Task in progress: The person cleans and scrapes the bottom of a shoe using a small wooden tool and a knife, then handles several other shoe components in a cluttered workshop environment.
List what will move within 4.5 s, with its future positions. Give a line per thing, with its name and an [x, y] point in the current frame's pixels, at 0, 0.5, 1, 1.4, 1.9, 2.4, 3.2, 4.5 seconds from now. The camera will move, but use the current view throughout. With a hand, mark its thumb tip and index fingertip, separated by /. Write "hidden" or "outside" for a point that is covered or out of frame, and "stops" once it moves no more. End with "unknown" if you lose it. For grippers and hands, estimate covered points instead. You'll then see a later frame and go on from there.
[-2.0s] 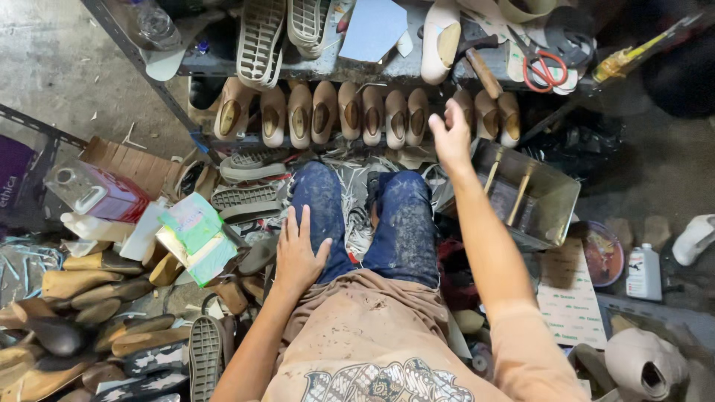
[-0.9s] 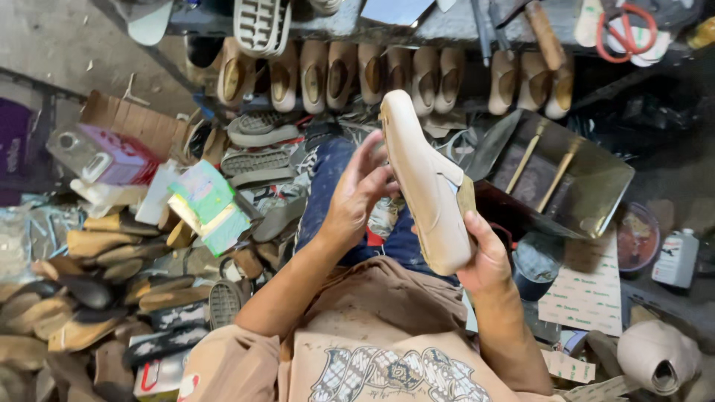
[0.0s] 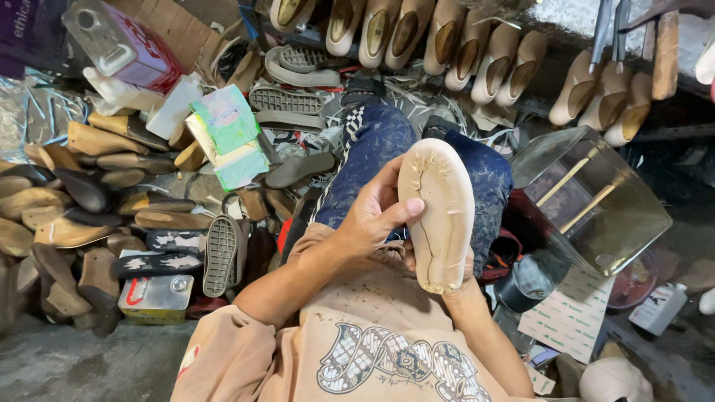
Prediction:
cream slip-on shoe upper on a wooden last: [438, 216] [442, 200] [385, 196] [396, 189] [408, 183] [406, 181] [494, 240] [513, 211]
beige rubber shoe sole: [299, 170] [299, 170] [299, 170] [299, 170] [299, 170] [301, 168] [298, 261] [383, 178]
left hand: [418, 208]/[418, 158] [316, 163]/[316, 148] [256, 272]/[262, 274] [264, 269]/[269, 276] [281, 170]/[280, 179] [294, 169]/[295, 170] [294, 190]/[324, 176] [349, 152]/[395, 125]
right hand: [458, 244]/[415, 235] [467, 235]/[484, 193] [410, 215]/[423, 174] [426, 215]/[439, 178] [433, 217]/[452, 180] [429, 215]/[444, 180] [516, 269]/[458, 237] [531, 257]/[480, 216]

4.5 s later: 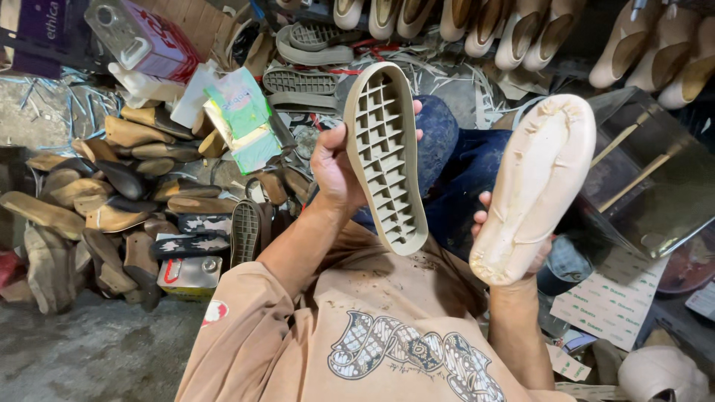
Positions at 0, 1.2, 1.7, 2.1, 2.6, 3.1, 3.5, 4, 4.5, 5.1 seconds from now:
cream slip-on shoe upper on a wooden last: [533, 190] [394, 160] [400, 181] [459, 169] [456, 139] [491, 120] [490, 149] [481, 160] [425, 174] [400, 187]
beige rubber shoe sole: [385, 159] [358, 159] [363, 182] [431, 208] [493, 150] [518, 141] [524, 159] [509, 169] [442, 194] [408, 212]
left hand: [344, 132]/[394, 100] [380, 186]/[355, 88] [386, 208]/[360, 116] [397, 132]/[424, 130] [427, 175]/[417, 151] [493, 149]/[486, 98] [494, 187]/[501, 131] [484, 198]/[492, 144] [371, 241]/[376, 176] [360, 239]/[367, 181]
right hand: [556, 240]/[500, 196] [412, 211]/[428, 171] [413, 230]/[430, 189] [468, 225]/[491, 190] [444, 180]/[484, 146] [525, 136]/[532, 94] [604, 96]/[534, 68] [553, 109]/[495, 90] [360, 254]/[358, 210] [427, 217]/[429, 152]

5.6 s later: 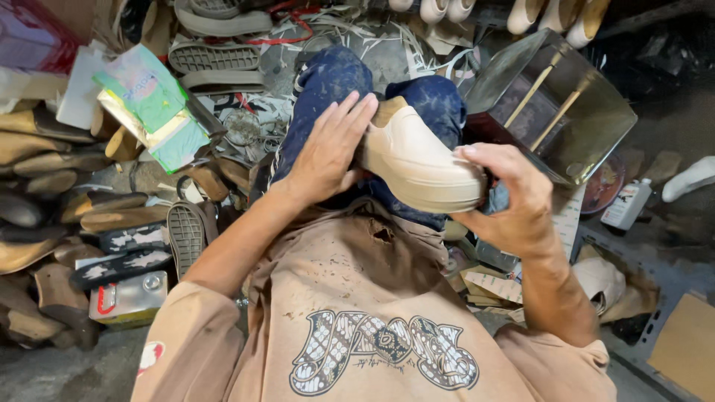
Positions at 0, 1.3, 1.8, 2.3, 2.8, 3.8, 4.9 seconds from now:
cream slip-on shoe upper on a wooden last: [416, 151] [422, 147] [420, 149] [411, 155] [409, 158] [380, 159] [414, 133]
beige rubber shoe sole: [422, 192] [429, 204] [420, 204] [407, 209] [406, 216] [374, 212] [406, 185]
left hand: [362, 185]/[374, 117] [416, 213]/[421, 190] [415, 208]/[413, 146] [390, 211]/[394, 135] [395, 219]/[392, 161] [355, 226]/[308, 150] [395, 202]/[399, 148]
right hand: [440, 206]/[461, 158] [425, 209]/[466, 204] [415, 213]/[463, 196] [403, 215]/[477, 160] [406, 218]/[469, 157] [395, 208]/[436, 152] outside

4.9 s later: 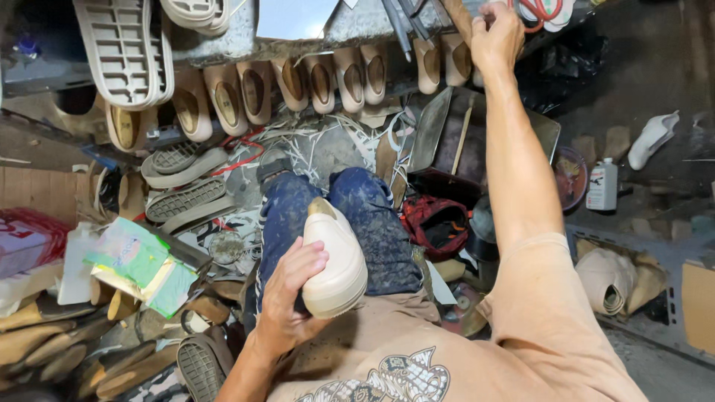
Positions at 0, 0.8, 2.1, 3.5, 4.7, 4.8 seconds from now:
cream slip-on shoe upper on a wooden last: [333, 252] [347, 238] [315, 239] [337, 267] [324, 256] [322, 256]
beige rubber shoe sole: [341, 299] [356, 283] [325, 286] [350, 313] [336, 312] [333, 311]
thin yellow stick tool: hidden hidden outside [440, 253] [397, 309] [396, 298]
left hand: [337, 318]/[325, 270] [354, 301]/[341, 256] [330, 297]/[318, 252] [359, 330]/[343, 279] [330, 331]/[321, 285] [332, 329]/[317, 284]

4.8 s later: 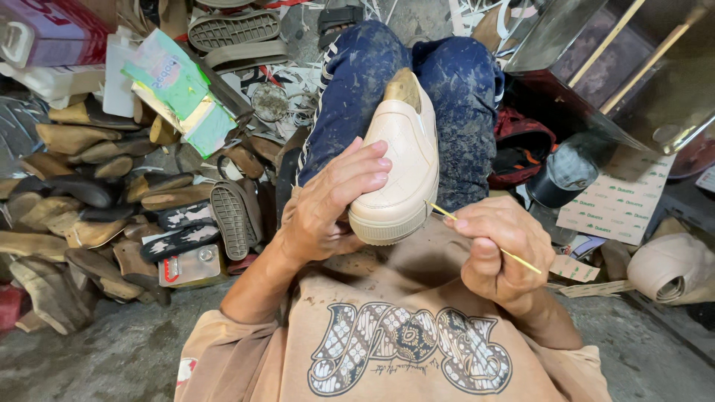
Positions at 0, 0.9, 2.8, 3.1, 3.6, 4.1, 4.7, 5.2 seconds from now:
cream slip-on shoe upper on a wooden last: [401, 151] [369, 140] [353, 134] [348, 137] [349, 136] stops
beige rubber shoe sole: [394, 224] [384, 191] [365, 174] [363, 174] [363, 173] [365, 174] [367, 175] [360, 174]
thin yellow stick tool: [485, 238] [435, 223] [401, 311] [381, 221] [410, 189] [423, 171] [431, 161] [427, 320]
left hand: [386, 244]/[384, 185] [355, 231]/[337, 179] [314, 214]/[293, 174] [324, 212]/[300, 175] [324, 211]/[299, 174] [325, 209]/[298, 171] [325, 207]/[295, 171] [310, 201]/[284, 166]
right hand: [487, 249]/[464, 230] [444, 238]/[414, 223] [390, 324]/[396, 317] [379, 234]/[360, 221] [409, 196]/[393, 187] [423, 179]/[406, 173] [432, 163]/[413, 162] [444, 306]/[444, 314]

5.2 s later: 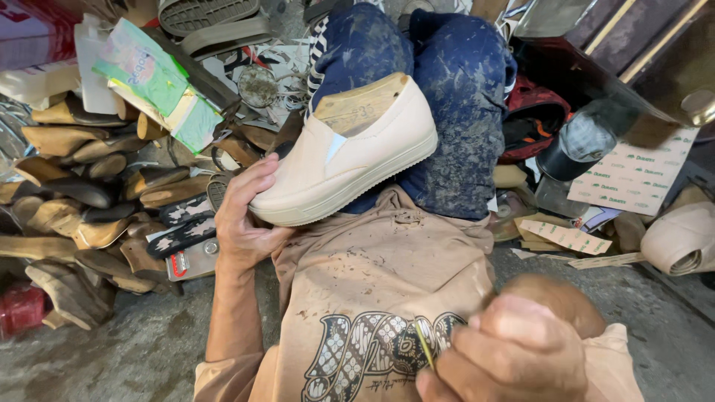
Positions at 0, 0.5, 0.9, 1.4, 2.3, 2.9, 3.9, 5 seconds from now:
cream slip-on shoe upper on a wooden last: [346, 145] [346, 149] [346, 147] [346, 148] [347, 150] [394, 197] [384, 296] [309, 299]
beige rubber shoe sole: [355, 186] [356, 189] [356, 187] [356, 189] [357, 191] [391, 249] [395, 350] [325, 355]
thin yellow stick tool: [430, 357] [431, 187] [430, 182] [460, 166] [486, 137] [516, 245] outside [418, 383]
left hand: [303, 219]/[271, 186] [309, 220]/[273, 188] [310, 215]/[274, 187] [309, 216]/[274, 187] [312, 216]/[275, 188] [346, 211]/[319, 177] [418, 361]/[386, 274] [347, 358]/[283, 297]
right hand: [447, 342]/[448, 351] [432, 200]/[408, 188] [424, 186]/[408, 177] [457, 173]/[439, 164] [499, 140]/[468, 139] [517, 281]/[485, 232] outside outside/[394, 358]

